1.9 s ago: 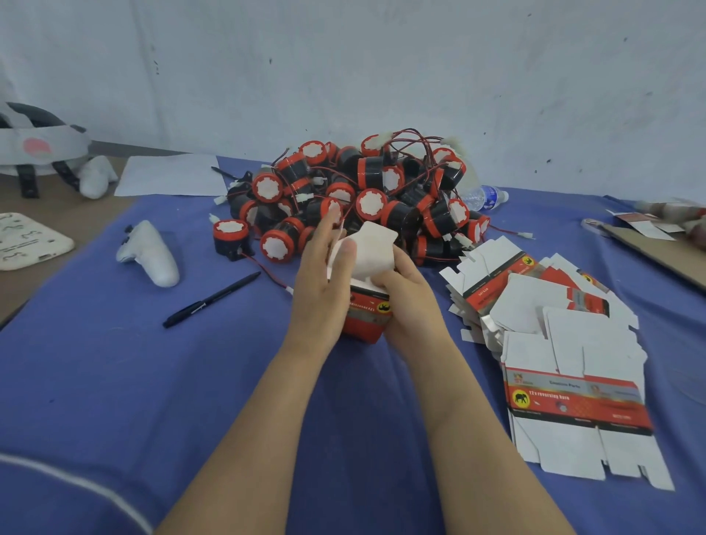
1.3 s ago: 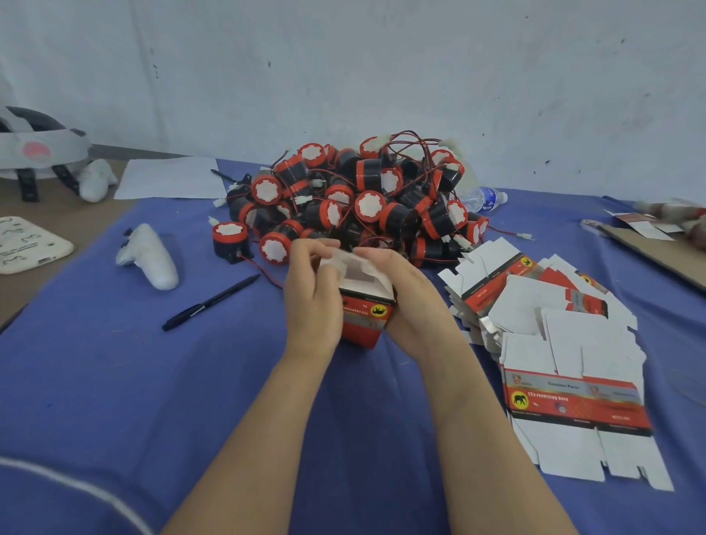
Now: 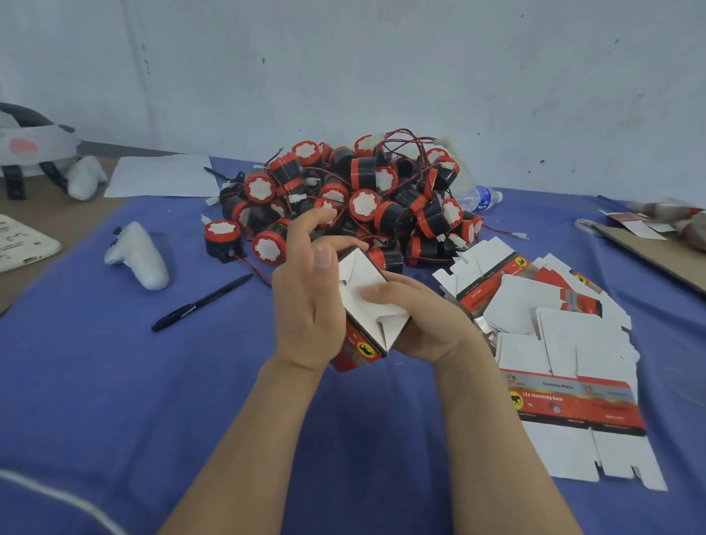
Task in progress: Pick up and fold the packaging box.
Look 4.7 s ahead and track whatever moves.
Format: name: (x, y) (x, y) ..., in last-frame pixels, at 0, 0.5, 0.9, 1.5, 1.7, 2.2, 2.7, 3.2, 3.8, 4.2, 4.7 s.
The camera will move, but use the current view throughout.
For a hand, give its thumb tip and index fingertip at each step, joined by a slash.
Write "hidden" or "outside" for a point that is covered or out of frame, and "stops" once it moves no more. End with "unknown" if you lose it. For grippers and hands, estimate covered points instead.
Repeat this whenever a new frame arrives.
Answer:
red and white packaging box: (366, 309) (361, 246) (322, 241) (330, 279) (343, 289) (338, 273) (326, 271) (343, 276) (342, 278) (343, 267) (344, 280)
left hand: (323, 234)/(332, 214) (353, 236)/(346, 231) (306, 231)/(296, 217) (302, 236)/(318, 253) (319, 238)/(326, 277) (294, 237)/(319, 247) (304, 234)/(311, 232) (315, 235)/(326, 239) (310, 235)/(360, 237) (327, 249)/(319, 243) (293, 265)/(314, 279)
right hand: (358, 294)/(336, 284) (330, 280)/(351, 244) (331, 258)/(376, 211) (332, 251)/(330, 274) (416, 230)/(392, 236) (386, 239)/(357, 271) (369, 259)/(352, 250) (392, 232)/(347, 264) (360, 276)/(360, 304) (353, 256)/(346, 266) (397, 276)/(396, 269)

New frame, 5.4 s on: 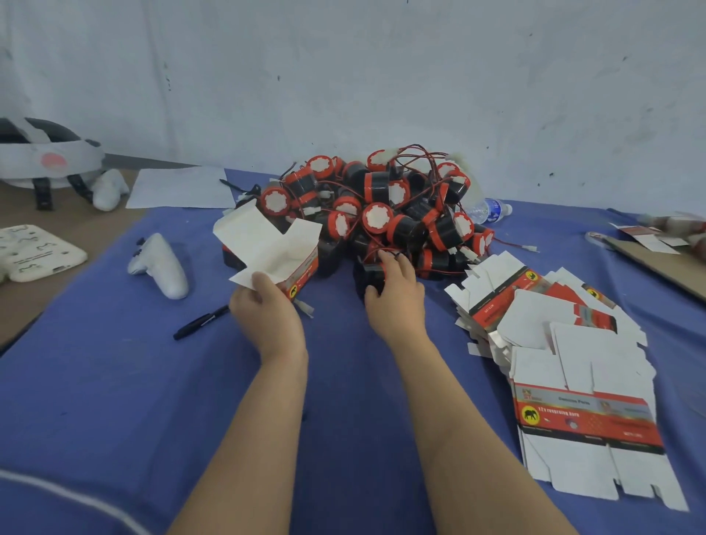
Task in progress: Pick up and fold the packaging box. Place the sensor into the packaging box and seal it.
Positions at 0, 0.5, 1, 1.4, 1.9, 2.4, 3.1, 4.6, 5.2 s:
red and white packaging box: (278, 260) (283, 253) (301, 254) (346, 291) (351, 291) (353, 281) (359, 287) (369, 315) (372, 314)
black and red wired sensor: (373, 275) (372, 274) (384, 237) (367, 279) (368, 284) (388, 282) (358, 292) (359, 314) (360, 314)
left hand: (257, 281)/(280, 276) (268, 276)/(280, 267) (278, 272)/(290, 277) (327, 289)/(335, 299) (327, 288)/(337, 299) (325, 268)/(329, 270) (334, 260)/(343, 271) (346, 300)/(347, 293) (346, 300)/(345, 291)
right hand: (374, 283)/(384, 248) (347, 274)/(391, 259) (376, 245)/(405, 228) (368, 301)/(368, 252) (352, 287)/(374, 281) (406, 249)/(415, 272) (356, 274)/(354, 283) (390, 255)/(380, 279) (450, 244)/(427, 265)

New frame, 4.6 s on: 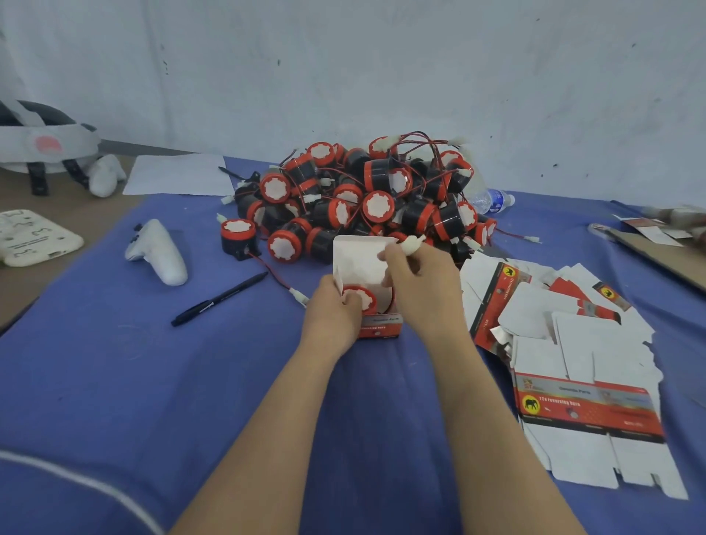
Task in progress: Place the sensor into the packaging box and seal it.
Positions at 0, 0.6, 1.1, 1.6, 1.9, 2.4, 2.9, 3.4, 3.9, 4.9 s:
left hand: (346, 288)/(347, 281) (346, 288)/(345, 280) (347, 290)/(347, 286) (347, 290)/(343, 282) (347, 291)/(346, 284) (372, 287)/(346, 283) (359, 285)/(342, 280) stops
right hand: (391, 242)/(381, 266) (453, 231)/(429, 253) (420, 231)/(395, 248) (400, 277)/(385, 275) (402, 281)/(403, 294) (395, 279)/(392, 255) (395, 283)/(379, 266) (387, 278)/(374, 272) (376, 278)/(378, 273) (386, 303)/(368, 302)

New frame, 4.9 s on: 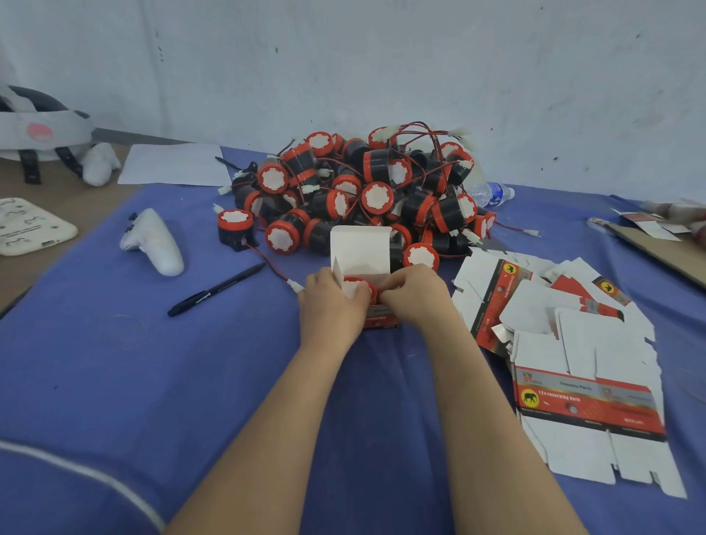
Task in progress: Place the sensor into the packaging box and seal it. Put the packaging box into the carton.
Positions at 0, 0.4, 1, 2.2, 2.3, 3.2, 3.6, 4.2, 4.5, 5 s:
red and white packaging box: (368, 292) (364, 290) (370, 287) (369, 286) (368, 286) (362, 285) (383, 242) hidden hidden hidden
red and white packaging box: (588, 400) (588, 400) (588, 400) (588, 400) (588, 400) (588, 400) (588, 400) (588, 400) (588, 400) (615, 371)
left hand: (359, 280)/(341, 276) (358, 278)/(333, 270) (349, 236)/(357, 257) (351, 273)/(354, 254) (350, 268)/(353, 252) (336, 275)/(349, 266) (357, 239)/(352, 214) unknown
right hand: (384, 294)/(366, 294) (378, 290)/(369, 294) (385, 276)/(396, 246) (383, 275)/(379, 255) (383, 273)/(379, 254) (386, 278)/(372, 263) (403, 241)/(415, 219) unknown

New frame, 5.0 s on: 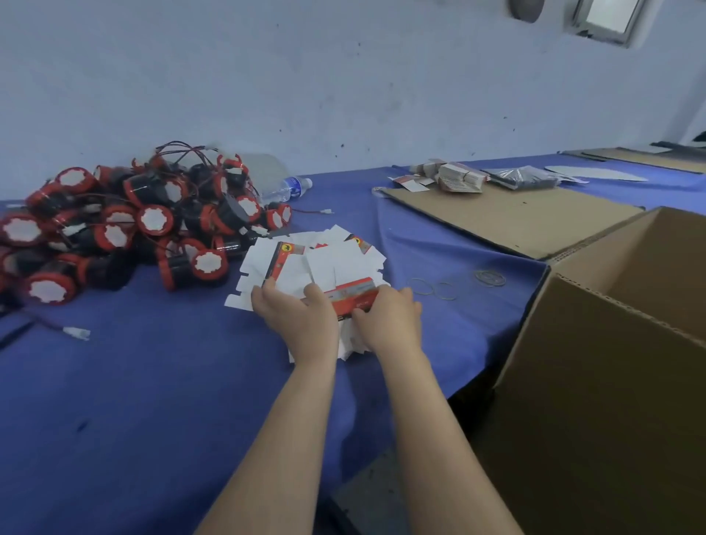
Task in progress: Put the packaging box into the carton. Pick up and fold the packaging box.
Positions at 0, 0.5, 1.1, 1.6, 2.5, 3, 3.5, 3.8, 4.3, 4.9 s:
red and white packaging box: (344, 298) (234, 232) (116, 265) (137, 268) (123, 273) (133, 288) (132, 299) (150, 286) (135, 293) (135, 290)
left hand: (302, 290)/(275, 276) (202, 225)/(194, 220) (102, 276)/(99, 252) (99, 270)/(93, 264) (151, 279)/(67, 237) (122, 278)/(99, 267) (111, 284)/(105, 268) (113, 265)/(107, 237) (110, 291)/(83, 246) (121, 293)/(86, 251)
right hand: (364, 305)/(373, 301) (275, 226)/(274, 210) (103, 279)/(126, 263) (167, 258)/(152, 251) (170, 257)/(172, 291) (166, 250)/(167, 293) (142, 287)/(130, 271) (162, 272)/(153, 270) (130, 271)/(133, 270) (144, 282)/(140, 257)

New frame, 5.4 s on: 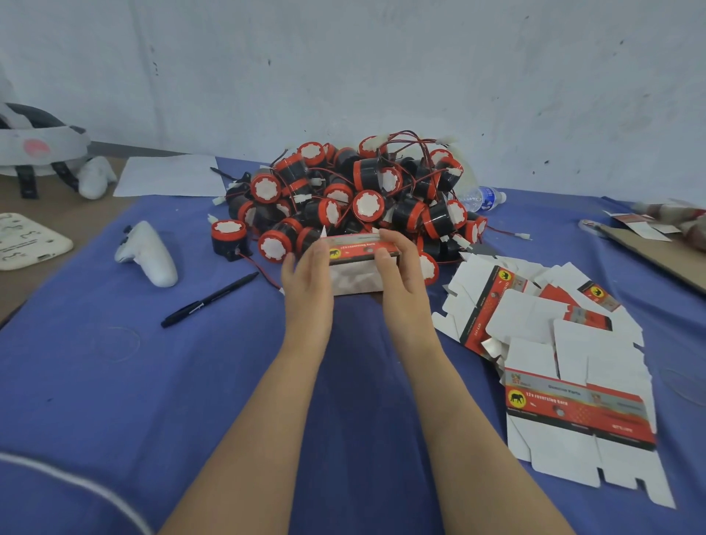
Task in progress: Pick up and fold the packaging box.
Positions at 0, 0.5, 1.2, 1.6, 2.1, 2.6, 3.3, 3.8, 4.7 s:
red and white packaging box: (357, 261) (362, 273) (329, 264) (341, 268) (352, 276) (355, 266) (364, 280) (358, 264) (287, 255)
left hand: (324, 238)/(338, 233) (350, 252)/(361, 256) (295, 239)/(313, 241) (308, 232)/(306, 220) (319, 232)/(358, 228) (331, 252)/(327, 239) (332, 259)/(330, 257) (348, 251)/(326, 240) (294, 262)/(213, 271)
right hand: (379, 250)/(375, 229) (389, 250)/(379, 262) (403, 233)/(397, 242) (407, 244)/(359, 253) (384, 272)/(372, 297) (377, 255)/(361, 270) (377, 262)/(359, 287) (407, 268)/(406, 249) (358, 263)/(373, 246)

